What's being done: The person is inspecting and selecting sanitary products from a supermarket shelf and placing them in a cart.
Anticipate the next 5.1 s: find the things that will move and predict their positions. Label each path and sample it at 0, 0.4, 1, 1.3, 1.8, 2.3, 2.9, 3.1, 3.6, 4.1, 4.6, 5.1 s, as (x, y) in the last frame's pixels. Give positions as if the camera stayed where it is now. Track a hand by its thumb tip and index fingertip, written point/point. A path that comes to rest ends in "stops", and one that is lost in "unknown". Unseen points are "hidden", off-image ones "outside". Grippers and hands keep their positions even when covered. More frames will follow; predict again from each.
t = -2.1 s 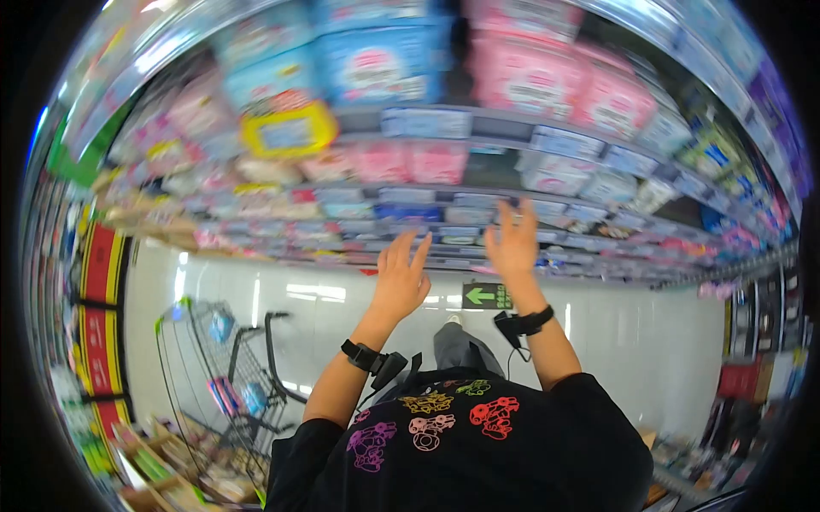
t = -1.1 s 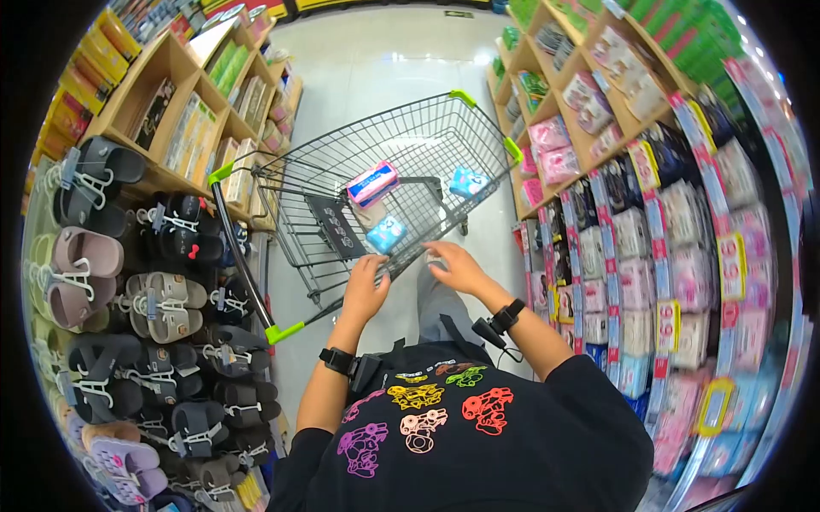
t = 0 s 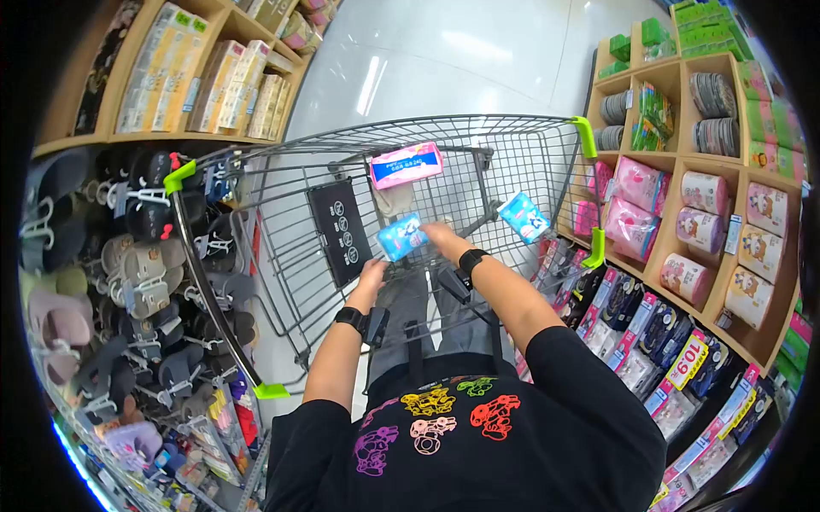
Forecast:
light blue sanitary pad pack: (401, 237) (401, 234) (495, 298) (506, 486) outside outside outside outside outside outside outside outside
left hand: (386, 262)/(379, 259) (398, 254)/(394, 241) (460, 342)/(452, 304) (478, 499)/(491, 478) outside outside outside outside outside outside outside outside
right hand: (417, 227)/(421, 229) (407, 216)/(416, 226) (493, 330)/(522, 305) (473, 492)/(510, 501) outside outside outside outside outside outside outside outside

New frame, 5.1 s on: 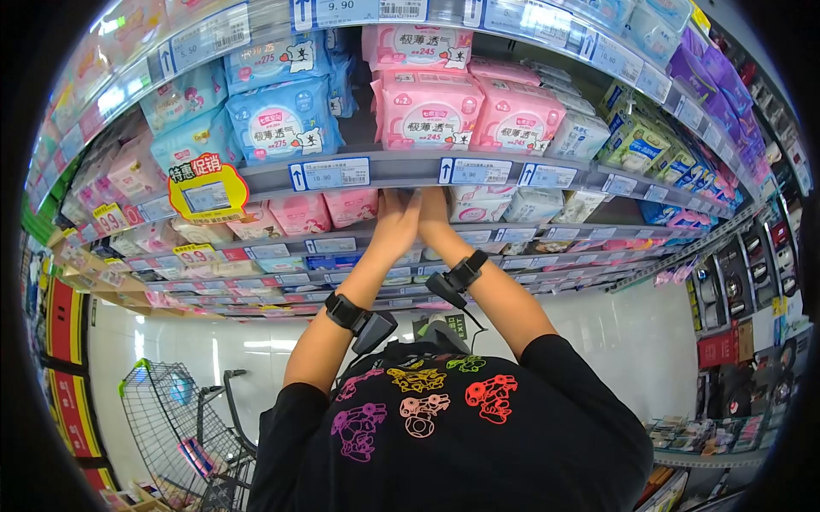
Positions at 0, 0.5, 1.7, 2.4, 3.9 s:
left hand: (414, 196)/(393, 176) (425, 215)/(389, 182) (486, 194)/(477, 174) (492, 190)/(482, 174) (224, 425)/(219, 417)
right hand: (397, 194)/(409, 173) (432, 236)/(446, 196) (515, 168)/(509, 163) (523, 183)/(525, 170) (219, 428)/(203, 428)

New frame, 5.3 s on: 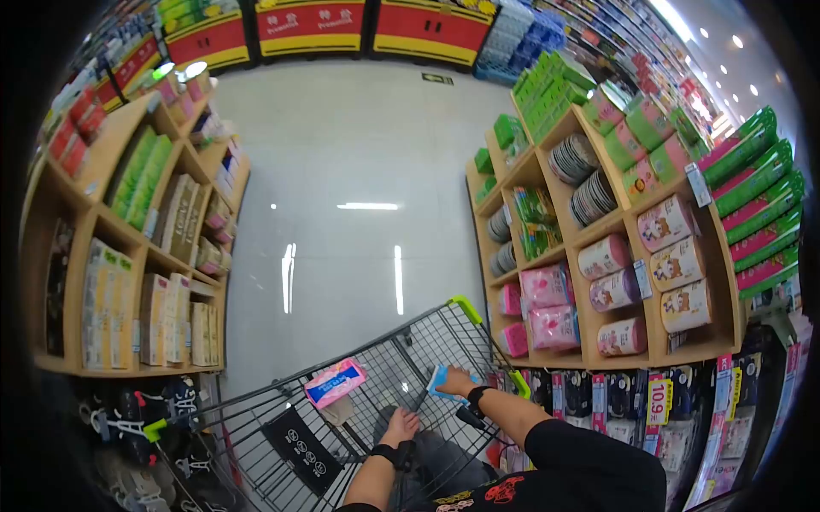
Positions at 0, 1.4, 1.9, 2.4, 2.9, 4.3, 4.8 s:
light blue sanitary pad pack: (443, 381) outside outside hidden hidden hidden hidden
left hand: (401, 405)/(407, 409) outside unknown
right hand: (434, 390)/(448, 368) (516, 511)/(524, 480) outside unknown

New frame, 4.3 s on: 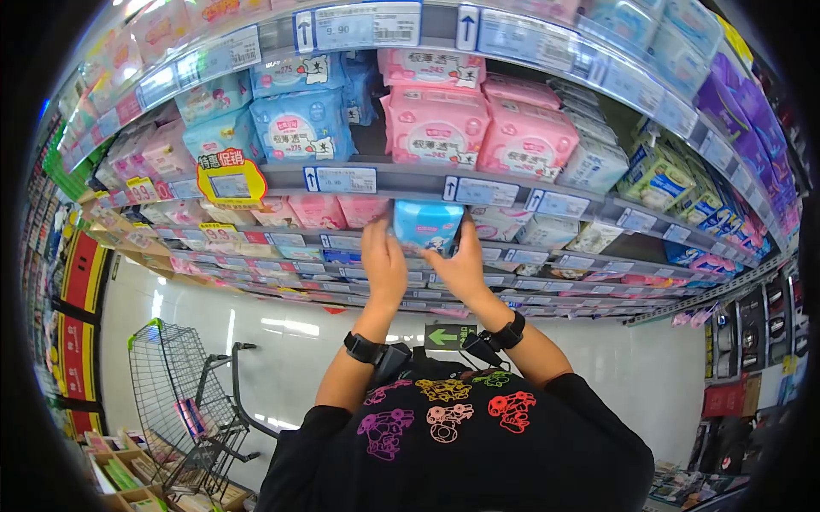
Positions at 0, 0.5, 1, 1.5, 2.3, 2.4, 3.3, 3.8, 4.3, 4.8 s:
left hand: (390, 235)/(387, 217) (410, 218)/(399, 192) (413, 228)/(406, 201) (388, 219)/(386, 194) (383, 209)/(382, 188) (381, 210)/(380, 191) (398, 198)/(395, 180) (395, 191)/(388, 172) (388, 231)/(381, 199) (358, 391)/(333, 376)
right hand: (427, 251)/(455, 209) (432, 226)/(455, 201) (427, 235)/(460, 207) (427, 229)/(466, 206) (415, 233)/(434, 199) (409, 231)/(430, 196) (409, 230)/(449, 201) (415, 234)/(451, 200) (448, 296)/(472, 260) (420, 359)/(435, 344)

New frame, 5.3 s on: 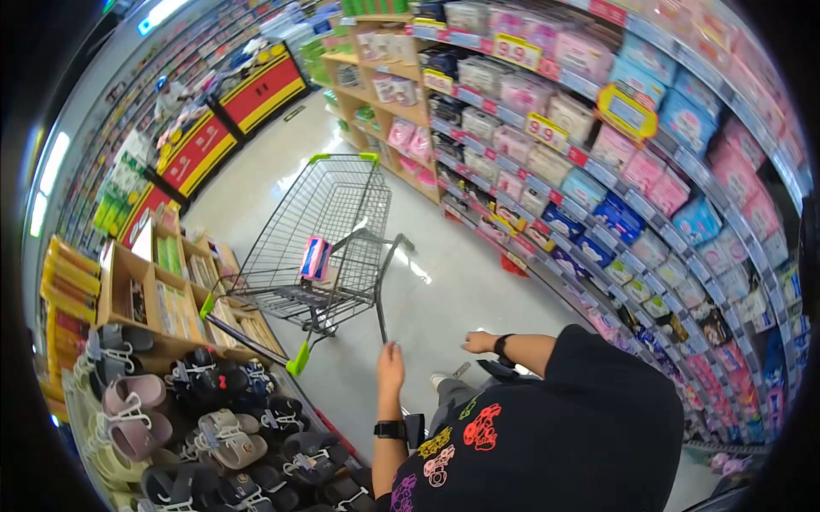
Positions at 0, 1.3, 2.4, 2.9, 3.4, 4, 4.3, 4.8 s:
wire shopping cart with green corners: (314, 250) (326, 229) (352, 247) (351, 245) (354, 237) (355, 232) (355, 231) (357, 224)
left hand: (395, 346)/(390, 342) (282, 346)/(289, 358) (310, 329)/(286, 331) (302, 324)/(279, 327) (306, 313)/(283, 317) (310, 307)/(288, 309) (310, 307)/(288, 310) (313, 300)/(290, 300)
right hand: (460, 347)/(468, 343) (338, 271)/(346, 267) (478, 110)/(485, 93) stops

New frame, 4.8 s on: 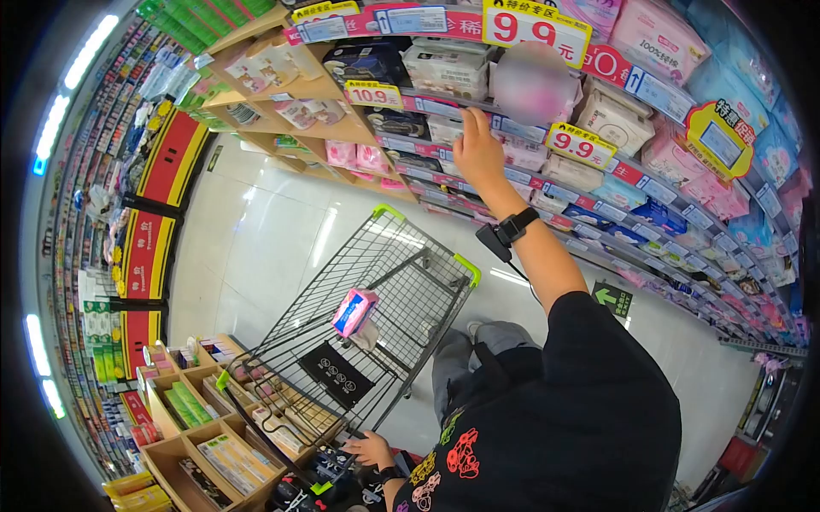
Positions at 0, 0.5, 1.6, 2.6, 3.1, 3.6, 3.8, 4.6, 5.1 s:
pink pad pack with blue label: (355, 311) (355, 311) (355, 312) (671, 469) (688, 466) (738, 455) (743, 445) (757, 432) (754, 440)
wire shopping cart with green corners: (359, 323) (342, 336) (381, 319) stops
left hand: (366, 433)/(344, 441) (364, 384)/(351, 377) (349, 336)/(355, 337) (636, 511)/(658, 495) unknown
right hand: (462, 138)/(466, 112) (383, 249)/(371, 227) (357, 305)/(365, 286) (674, 491)/(692, 464) (690, 486)/(697, 467) (733, 461)/(738, 443) (740, 456)/(743, 440) unknown

